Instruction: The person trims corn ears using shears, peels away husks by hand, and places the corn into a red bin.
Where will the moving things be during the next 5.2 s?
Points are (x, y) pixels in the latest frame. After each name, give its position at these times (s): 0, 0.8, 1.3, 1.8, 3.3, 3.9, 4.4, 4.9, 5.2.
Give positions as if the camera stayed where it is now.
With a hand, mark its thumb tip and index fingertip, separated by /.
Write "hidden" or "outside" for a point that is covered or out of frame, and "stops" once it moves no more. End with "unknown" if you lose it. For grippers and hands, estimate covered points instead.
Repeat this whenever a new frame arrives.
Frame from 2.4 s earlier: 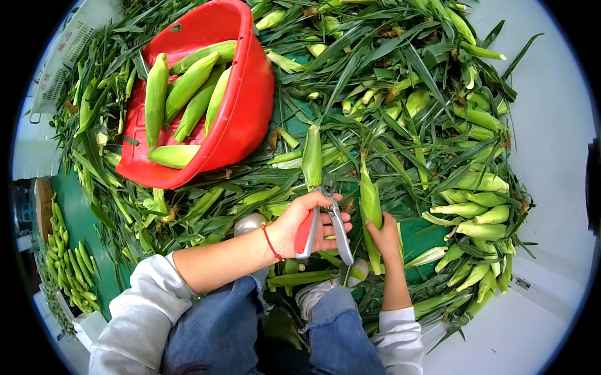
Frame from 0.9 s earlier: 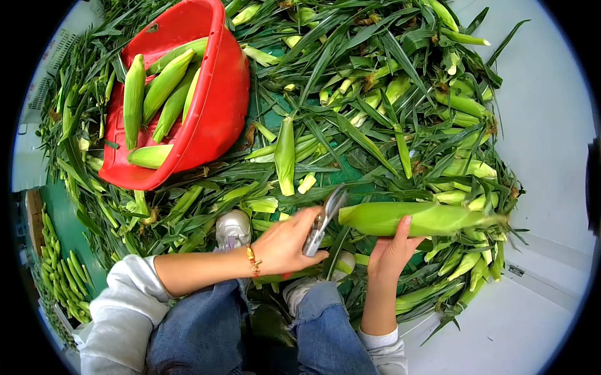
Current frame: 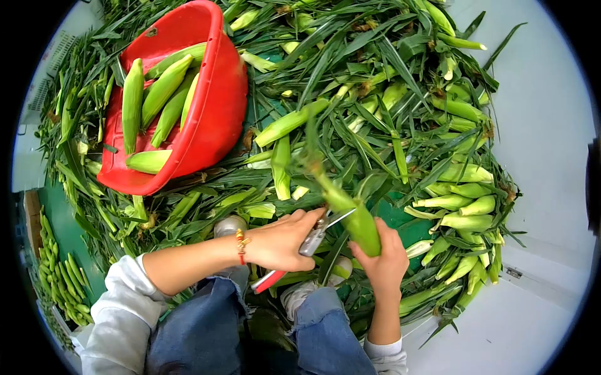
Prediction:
red and grey pruning shears: (311, 241) (311, 242) (306, 186) (290, 191) (265, 174) (296, 179) (313, 209) (269, 179) (276, 242)
green corn ear: (354, 217) (343, 243) (341, 233) (332, 218) (315, 198) (306, 215) (349, 243) (335, 217) (339, 226)
left hand: (306, 261)/(318, 210) (314, 260)/(326, 204) (320, 211)/(327, 178) (303, 202)/(312, 174) (265, 209)/(290, 163) (301, 200)/(307, 174) (324, 238)/(337, 207) (285, 183)/(298, 161) (297, 267)/(299, 232)
right hand: (353, 245)/(378, 221) (370, 227)/(330, 227) (322, 252)/(349, 222) (307, 233)/(340, 204) (351, 165)/(328, 165) (331, 194)/(332, 194) (370, 203)/(345, 209) (331, 208)/(357, 168) (382, 200)/(357, 184)

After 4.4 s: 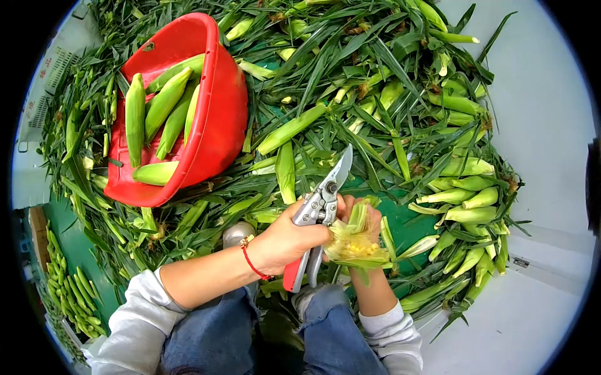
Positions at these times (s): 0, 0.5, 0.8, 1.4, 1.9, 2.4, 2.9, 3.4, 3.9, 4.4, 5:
red and grey pruning shears: (317, 211) (275, 185) (284, 244) (137, 188) (234, 189) (307, 213) (278, 210) (283, 229) (300, 259) (300, 218) (272, 200)
green corn ear: (355, 242) (340, 218) (345, 226) (154, 111) (156, 128) stops
green corn ear: (471, 215) (471, 215) (471, 215) (471, 215) (475, 212) (335, 203) (304, 203) (391, 206) (397, 205) (348, 217) (373, 233)
left hand: (330, 238)/(341, 208) (289, 188)/(301, 167) (305, 268)/(306, 234) (121, 160)/(139, 155) (234, 187)/(254, 158) (330, 209)/(327, 187) (300, 195)/(305, 183) (291, 208)/(305, 211) (315, 257)/(324, 241) (295, 237)/(311, 190) (277, 219)/(283, 198)
right hand: (373, 203)/(348, 209) (335, 209)/(358, 169) (384, 199)/(359, 185) (325, 217)/(328, 205) (476, 209)/(465, 206) (351, 243)/(329, 248) (389, 230)/(390, 230) (399, 202)/(388, 193) (383, 211)/(397, 195) (354, 247)/(371, 214) (388, 240)/(367, 223)

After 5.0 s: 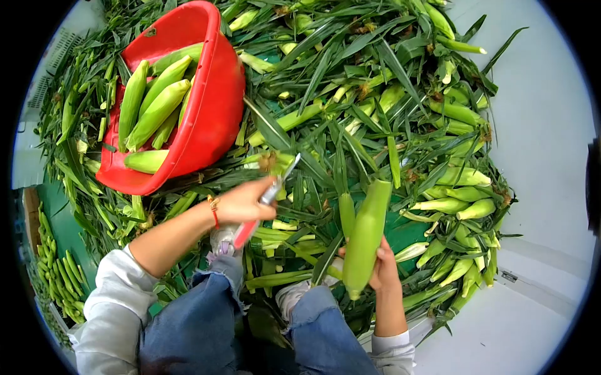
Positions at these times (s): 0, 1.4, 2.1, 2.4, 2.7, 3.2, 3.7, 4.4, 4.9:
red and grey pruning shears: (269, 196) (283, 182) (279, 186) (273, 196) (249, 240) (142, 170) (309, 194) (279, 235) (289, 263)
green corn ear: (366, 237) (320, 209) (327, 208) (320, 216) (310, 235) (161, 98) (164, 110) (168, 126) (168, 126)
green corn ear: (477, 209) (477, 209) (477, 209) (477, 209) (477, 209) (482, 209) (332, 180) (397, 211) (388, 213)
left hand: (272, 215)/(279, 194) (299, 195)/(305, 163) (286, 201)/(301, 169) (294, 216)/(290, 186) (260, 264)/(275, 233) (124, 149)/(150, 128) (333, 209)/(314, 175) (290, 242)/(301, 220) (308, 259)/(317, 242)
right hand: (381, 245)/(361, 227) (298, 238)/(321, 200) (368, 181)/(340, 174) (304, 219)/(323, 189) (373, 201)/(367, 173) (477, 214)/(467, 206) (310, 252)/(315, 247) (415, 211)/(409, 202) (404, 215)/(403, 202)

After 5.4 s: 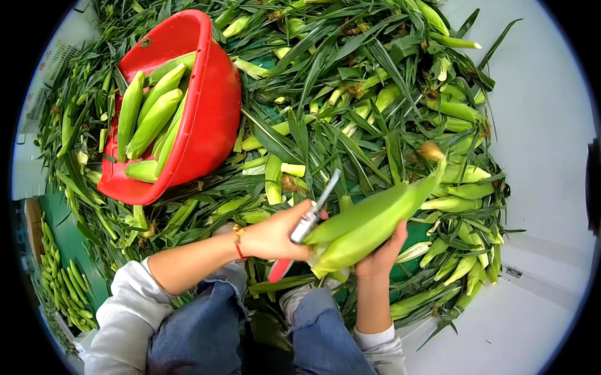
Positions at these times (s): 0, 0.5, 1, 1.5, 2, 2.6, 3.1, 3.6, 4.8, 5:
red and grey pruning shears: (304, 227) (281, 246) (291, 225) (299, 182) (292, 188) (296, 198) (282, 192) (275, 228) (257, 227) (284, 239)
green corn ear: (376, 223) (378, 217) (348, 224) (347, 240) (323, 225) (337, 217) (332, 222) (323, 228) (286, 244) (301, 261)
left hand: (309, 256)/(322, 219) (281, 269)/(292, 217) (289, 238)/(294, 213) (307, 198)/(307, 164) (300, 207)/(308, 179) (310, 214)/(316, 190) (303, 210)/(307, 189) (293, 259)/(279, 214) (258, 291)/(287, 215) (277, 295)/(311, 226)
right hand: (402, 218)/(383, 202) (374, 227)/(386, 210) (350, 244)/(369, 218) (367, 217)/(337, 221) (327, 238)/(344, 218) (361, 207)/(352, 209) (296, 241)/(335, 180) (371, 203)/(341, 188) (265, 206)/(249, 192) (278, 224)/(278, 219)

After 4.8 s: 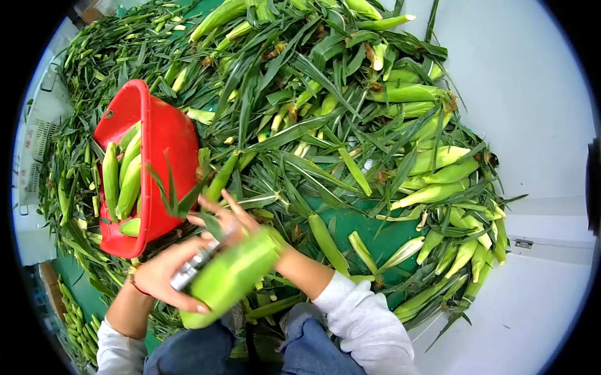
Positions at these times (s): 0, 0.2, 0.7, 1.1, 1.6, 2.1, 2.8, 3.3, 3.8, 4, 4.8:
red and grey pruning shears: (194, 266) (218, 274) (199, 265) (105, 198) (223, 231) (255, 242) (272, 278) (255, 274) (246, 262) (213, 241) (255, 254)
green corn ear: (233, 276) (249, 289) (235, 277) (128, 190) (129, 196) stops
green corn ear: (431, 194) (431, 194) (431, 194) (431, 194) (431, 209) (286, 224) (363, 227) (344, 232) (351, 236) (357, 234) (319, 244)
left hand: (205, 316)/(218, 253) (221, 319)/(238, 260) (206, 311)/(209, 267) (110, 213)/(98, 188) (242, 252)/(240, 215) (280, 253)/(273, 216) (281, 283)/(294, 261) (264, 266)/(277, 252) (264, 277)/(275, 248) (204, 226)/(226, 222) (256, 267)/(261, 240)
right hand: (215, 245)/(199, 236) (247, 256)/(247, 251) (359, 186)/(351, 202) (371, 221)/(373, 218) (413, 212)/(409, 218) (286, 291)/(299, 260) (389, 230)/(389, 214) (381, 224)/(365, 216) (381, 217)/(354, 203) (378, 222)/(349, 212) (316, 265)/(325, 235)

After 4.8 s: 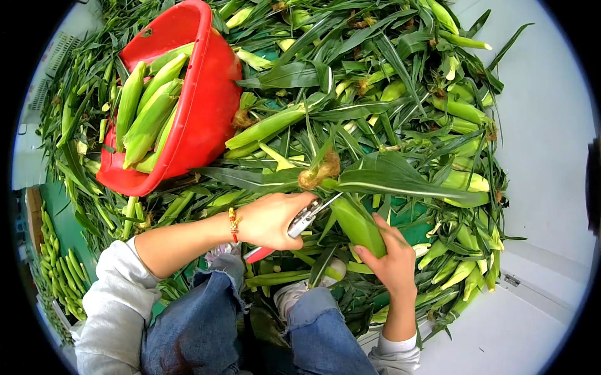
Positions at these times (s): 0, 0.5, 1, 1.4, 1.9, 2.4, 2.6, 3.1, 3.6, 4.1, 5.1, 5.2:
red and grey pruning shears: (300, 222) (314, 235) (283, 195) (312, 171) (239, 202) (137, 153) (202, 151) (324, 235) (280, 226) (311, 245) (318, 229) (323, 198)
green corn ear: (358, 225) (353, 226) (372, 222) (343, 231) (255, 185) (143, 95) (141, 88) stops
green corn ear: (464, 182) (464, 182) (464, 182) (464, 182) (464, 182) (466, 183) (466, 173) (373, 209) (412, 209) (414, 206) (350, 230) (356, 230)
left hand: (298, 237)/(309, 208) (318, 256)/(332, 210) (295, 192)/(309, 182) (318, 185)/(326, 154) (259, 236)/(259, 182) (125, 144)/(146, 122) (217, 184)/(221, 130) (329, 267)/(334, 224) (288, 209)/(306, 210) (317, 268)/(326, 237) (324, 247)/(339, 197) (324, 218)/(331, 183)
right hand: (358, 247)/(375, 218) (375, 220)/(345, 216) (396, 205)/(365, 196) (362, 219)/(331, 217) (350, 242)/(335, 224) (463, 173)/(458, 183) (448, 176)/(458, 176) (397, 222)/(399, 202) (436, 208)/(427, 196) (399, 214)/(421, 199) (366, 223)/(349, 216) (372, 223)/(346, 219)

